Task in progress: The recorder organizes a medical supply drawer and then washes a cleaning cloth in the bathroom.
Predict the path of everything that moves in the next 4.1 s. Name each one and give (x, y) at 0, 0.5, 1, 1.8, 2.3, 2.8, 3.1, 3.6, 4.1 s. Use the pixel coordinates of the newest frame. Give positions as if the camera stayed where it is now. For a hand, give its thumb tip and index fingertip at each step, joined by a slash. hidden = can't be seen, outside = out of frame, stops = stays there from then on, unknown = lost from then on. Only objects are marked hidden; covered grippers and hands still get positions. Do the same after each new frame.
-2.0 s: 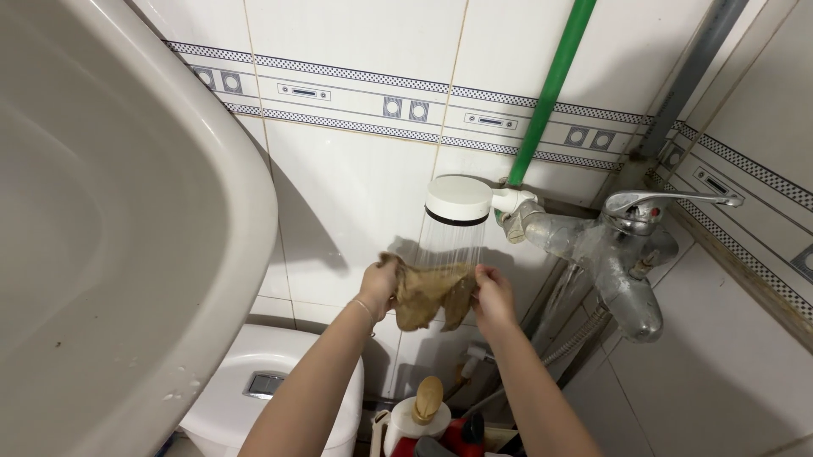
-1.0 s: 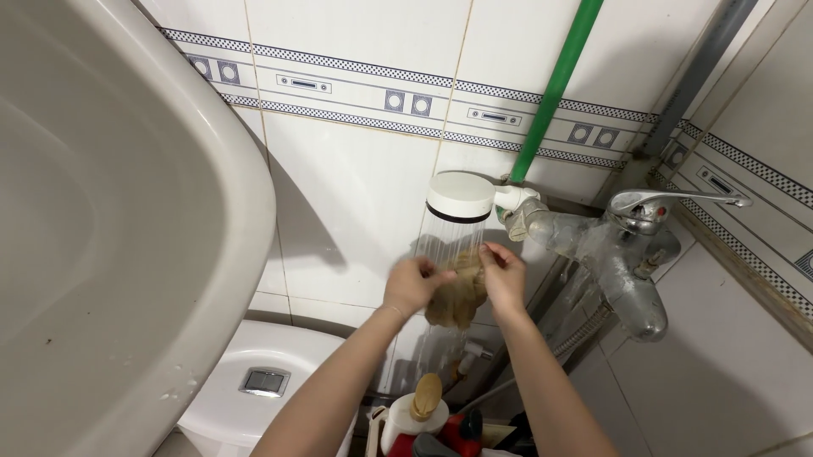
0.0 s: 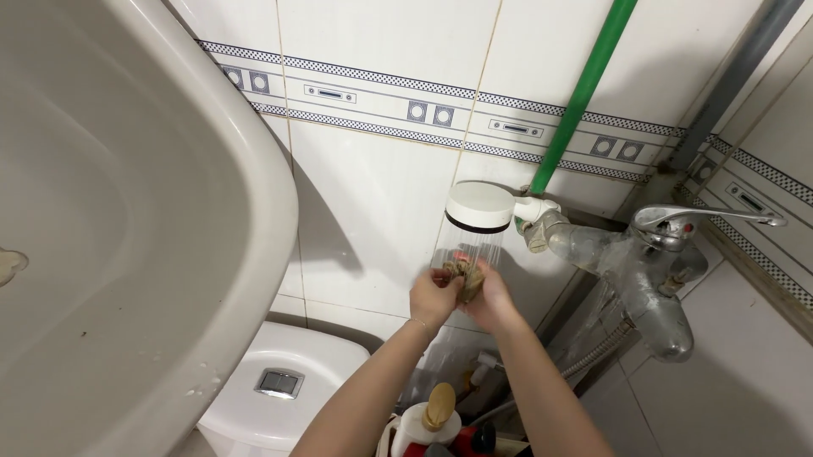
tan cleaning cloth: (466, 279) (467, 297) (438, 315) (450, 301) (453, 300) (446, 309) (452, 324) (450, 304) (459, 300)
left hand: (464, 281)/(451, 278) (464, 256)/(464, 249) (451, 267)/(453, 259) (463, 291)/(447, 277) (438, 290)/(431, 286) (427, 269)/(407, 274) (415, 324)/(411, 317) (443, 244)/(453, 257) (420, 292)/(417, 293)
right hand: (480, 260)/(459, 262) (468, 282)/(467, 275) (475, 266)/(472, 261) (490, 256)/(488, 253) (505, 258)/(504, 256) (485, 303)/(495, 302) (502, 290)/(494, 276) (454, 312)/(453, 306) (488, 262)/(466, 269)

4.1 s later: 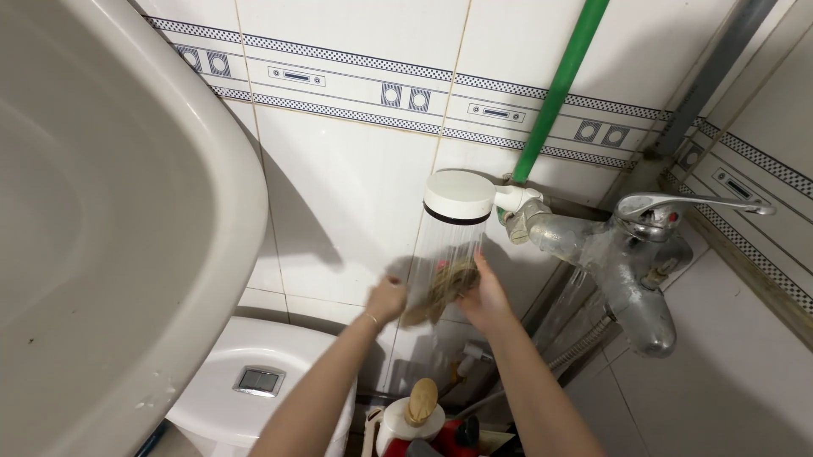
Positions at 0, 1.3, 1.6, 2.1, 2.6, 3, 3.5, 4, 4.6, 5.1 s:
tan cleaning cloth: (445, 289) (438, 294) (450, 280) (423, 306) (423, 316) (444, 318) (432, 313) (449, 300) (387, 321) outside
chrome faucet lever: (685, 203) (685, 203) (685, 203) (685, 203) (685, 203) (685, 203) (685, 203) (684, 200) (654, 199) hidden
left hand: (406, 282)/(404, 284) (439, 284)/(437, 292) (440, 262)/(437, 266) (441, 257)/(435, 259) (445, 254)/(433, 251) (454, 301)/(438, 290) (455, 256)/(456, 265) (463, 256)/(462, 262) (378, 296)/(387, 299) outside
right hand: (473, 251)/(452, 259) (438, 267)/(434, 274) (458, 270)/(457, 271) (445, 276)/(444, 274) (448, 280)/(444, 281) (470, 252)/(466, 255) (457, 263)/(453, 248) (687, 192)/(693, 216) (409, 315)/(400, 317) (258, 436)/(242, 456)

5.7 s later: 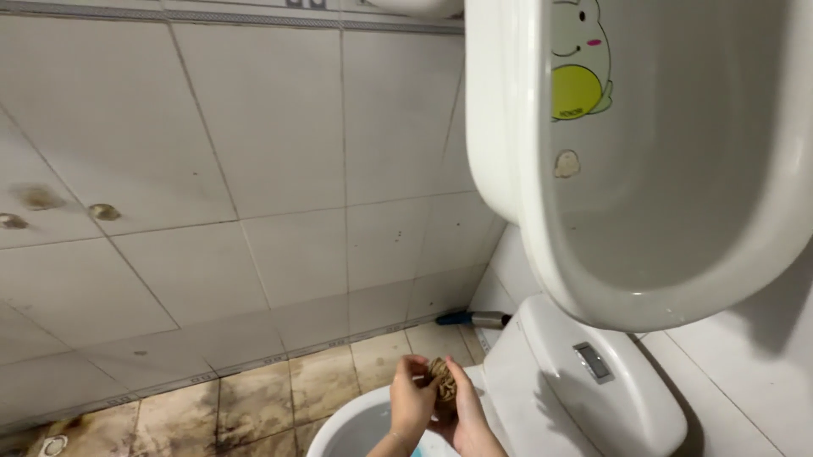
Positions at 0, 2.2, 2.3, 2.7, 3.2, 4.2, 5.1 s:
tan cleaning cloth: (442, 387) hidden hidden (435, 384) (406, 380) (423, 376) (403, 366)
left hand: (436, 381)/(429, 368) (380, 181)/(386, 197) (370, 229)/(383, 243) (343, 320)/(362, 333) (304, 357)/(327, 357) (424, 390)/(416, 377) (403, 378)/(394, 367)

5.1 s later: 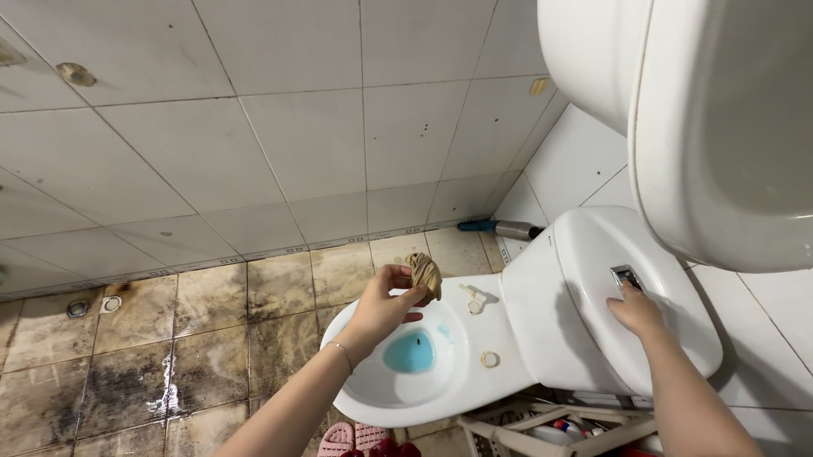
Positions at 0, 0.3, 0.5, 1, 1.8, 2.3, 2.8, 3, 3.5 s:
tan cleaning cloth: (424, 275) (414, 284) (410, 282) (404, 282) (331, 288) outside outside outside outside
left hand: (423, 289)/(413, 276) (412, 296)/(404, 283) (409, 296)/(401, 285) (403, 294)/(394, 284) (333, 304)/(322, 296) outside outside outside outside
right hand: (609, 301)/(625, 277) (612, 299)/(623, 280) (613, 298)/(624, 278) (612, 298)/(624, 279) (427, 300)/(424, 288) (4, 395)/(17, 391) outside outside outside

